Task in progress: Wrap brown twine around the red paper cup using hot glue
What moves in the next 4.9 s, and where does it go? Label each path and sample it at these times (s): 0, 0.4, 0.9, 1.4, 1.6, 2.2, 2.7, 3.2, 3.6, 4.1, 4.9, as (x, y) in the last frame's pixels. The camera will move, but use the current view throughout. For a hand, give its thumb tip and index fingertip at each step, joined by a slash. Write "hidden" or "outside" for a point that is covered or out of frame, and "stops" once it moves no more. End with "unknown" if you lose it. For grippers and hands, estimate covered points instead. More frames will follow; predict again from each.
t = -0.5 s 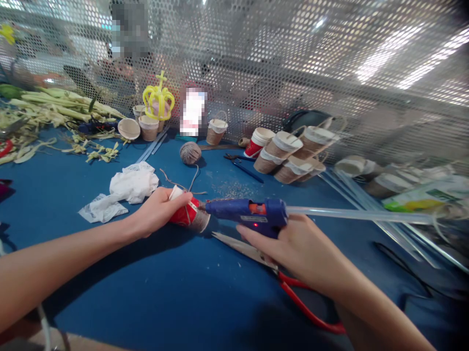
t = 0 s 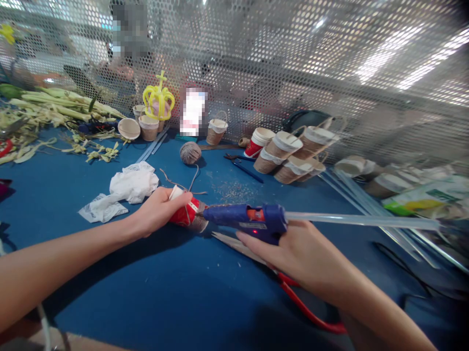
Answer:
red paper cup partly wrapped in twine: (189, 212) (191, 213) (191, 213) (191, 213) (190, 213) (189, 210) (191, 214) (192, 215) (195, 215) (200, 223) (202, 228)
blue hot glue gun: (249, 218) (253, 209) (254, 209) (253, 208) (252, 213) (246, 226) (252, 206) (249, 203) (254, 187) (242, 183) hidden
brown twine strand from ball: (195, 177) (195, 177) (195, 177) (195, 177) (195, 177) (195, 177) (195, 177) (195, 177) (195, 177) (195, 177) (227, 184)
left hand: (195, 193)/(196, 210) (195, 195)/(188, 213) (195, 197)/(187, 215) (196, 197)/(188, 216) (194, 196)/(191, 214) (194, 192)/(195, 210) (195, 197)/(187, 214) (196, 199)/(189, 218) (198, 203)/(184, 223) (202, 219)/(180, 238) (208, 213)/(196, 231)
right hand: (243, 226)/(243, 239) (243, 218)/(261, 240) (242, 223)/(269, 249) (242, 222)/(270, 249) (243, 223)/(250, 240) (238, 235)/(237, 243) (240, 219)/(266, 239) (237, 217)/(257, 239) (246, 197)/(251, 199) (239, 183)/(242, 196) (223, 179)/(220, 188)

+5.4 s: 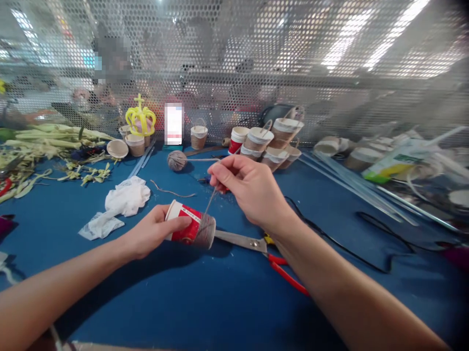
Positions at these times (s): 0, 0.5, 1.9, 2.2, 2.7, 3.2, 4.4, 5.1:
red paper cup partly wrapped in twine: (191, 226) (196, 233) (195, 233) (194, 233) (191, 228) (175, 204) (177, 205) (184, 214)
brown twine strand from ball: (215, 183) (215, 188) (210, 191) (204, 193) (194, 192) (173, 179) stops
left hand: (194, 219)/(194, 223) (199, 227)/(197, 232) (195, 233)/(201, 236) (192, 236)/(191, 246) (189, 228)/(192, 227) (174, 189)/(179, 192) (180, 197)/(185, 196) (188, 200)/(189, 205)
right hand: (211, 166)/(212, 175) (209, 168)/(212, 178) (203, 180)/(207, 191) (199, 188)/(202, 197) (192, 197)/(195, 206) (203, 175)/(202, 187) (197, 202)/(199, 200) (229, 205)/(218, 207)

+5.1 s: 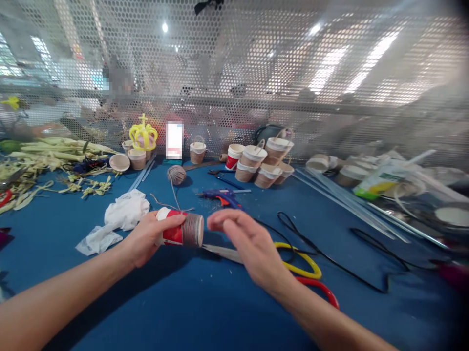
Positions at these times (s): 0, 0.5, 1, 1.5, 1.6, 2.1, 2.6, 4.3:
red paper cup partly wrapped in twine: (182, 228) (179, 228) (182, 231) (186, 236) (187, 237) (183, 235) (184, 232) (180, 228)
blue hot glue gun: (223, 198) (223, 198) (228, 198) (222, 197) (222, 197) (222, 197) (225, 195) (230, 254)
brown twine strand from ball: (175, 197) (175, 197) (175, 197) (175, 197) (172, 209) (165, 193) stops
left hand: (186, 215)/(187, 220) (186, 218)/(184, 222) (187, 225)/(187, 229) (189, 237)/(189, 244) (190, 239)/(189, 246) (186, 225)/(187, 229) (187, 227)/(190, 229) (182, 222)/(185, 227)
right hand: (225, 221)/(215, 222) (234, 208)/(222, 196) (236, 197)/(233, 199) (186, 191)/(178, 217) (183, 181)/(169, 208) (197, 170)/(197, 178) (230, 204)/(230, 198) (224, 258)/(225, 266)

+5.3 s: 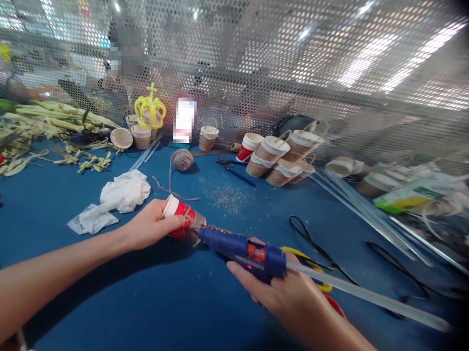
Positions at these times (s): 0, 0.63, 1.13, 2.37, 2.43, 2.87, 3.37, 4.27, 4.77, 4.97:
blue hot glue gun: (247, 253) (251, 238) (248, 228) (244, 258) (244, 260) (238, 268) (244, 262) (249, 242) (251, 233) (248, 223)
left hand: (190, 219)/(199, 223) (190, 223)/(196, 227) (188, 227)/(188, 232) (190, 219)/(190, 228) (189, 219)/(188, 229) (189, 219)/(188, 227) (190, 220)/(190, 227) (189, 222)/(198, 225) (186, 226)/(191, 230) (187, 227)/(187, 232)
right hand: (236, 257)/(237, 259) (233, 246)/(227, 246) (231, 238)/(255, 269) unknown

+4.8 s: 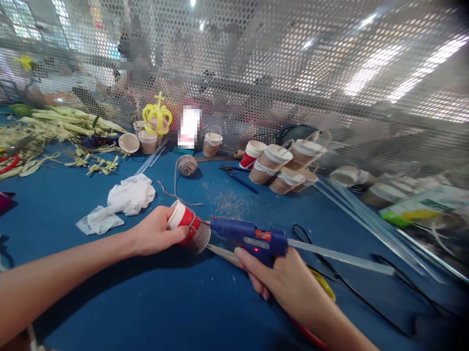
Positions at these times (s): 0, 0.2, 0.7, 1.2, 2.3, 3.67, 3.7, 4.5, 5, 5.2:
red paper cup partly wrapped in twine: (189, 227) (189, 228) (192, 229) (194, 231) (198, 243) (198, 251) (199, 251) (202, 257) stops
blue hot glue gun: (254, 240) (251, 230) (255, 195) (241, 200) (258, 210) stops
brown twine strand from ball: (175, 181) (175, 181) (175, 181) (175, 181) (209, 212) (232, 206) (232, 206) (223, 209) (214, 215) (213, 217)
left hand: (190, 231)/(194, 235) (191, 231)/(191, 237) (191, 234)/(186, 239) (192, 242)/(186, 250) (194, 256)/(181, 262) (204, 243)/(197, 253) (205, 244)/(197, 253) (205, 260)/(194, 265) (198, 265)/(185, 274) (197, 265)/(185, 274)
right hand: (232, 249)/(247, 271) (237, 238)/(239, 256) (247, 196)/(249, 207) (238, 199)/(238, 208) (202, 212)/(202, 214) (227, 191)/(223, 198) (227, 191)/(223, 198) (215, 197)/(218, 209) (206, 208)/(209, 219) (203, 212)/(205, 221)

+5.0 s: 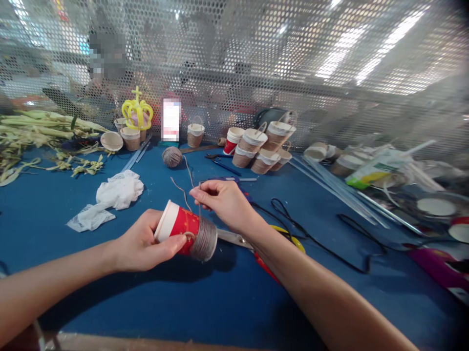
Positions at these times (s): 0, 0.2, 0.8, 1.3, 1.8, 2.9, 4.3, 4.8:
red paper cup partly wrapped in twine: (188, 233) (187, 233) (186, 232) (187, 230) (175, 201) (228, 171) (186, 211) (191, 237)
brown twine strand from ball: (196, 194) (194, 195) (192, 198) (192, 193) (191, 176) (191, 176) (191, 176) (205, 211)
short twine scrap: (182, 191) (182, 191) (182, 191) (182, 191) (182, 191) (192, 199) (145, 162) (145, 162)
left hand: (186, 238)/(175, 248) (184, 238)/(175, 248) (183, 237)/(172, 249) (185, 233)/(172, 245) (178, 197)/(181, 199) (176, 190)/(176, 193) (190, 200)/(192, 206) (195, 235)/(179, 251)
right hand: (190, 191)/(194, 200) (188, 195)/(190, 203) (182, 203)/(186, 210) (180, 206)/(185, 213) (206, 181)/(210, 199) (259, 178)/(253, 182) (210, 222)/(214, 229) (206, 212)/(193, 211)

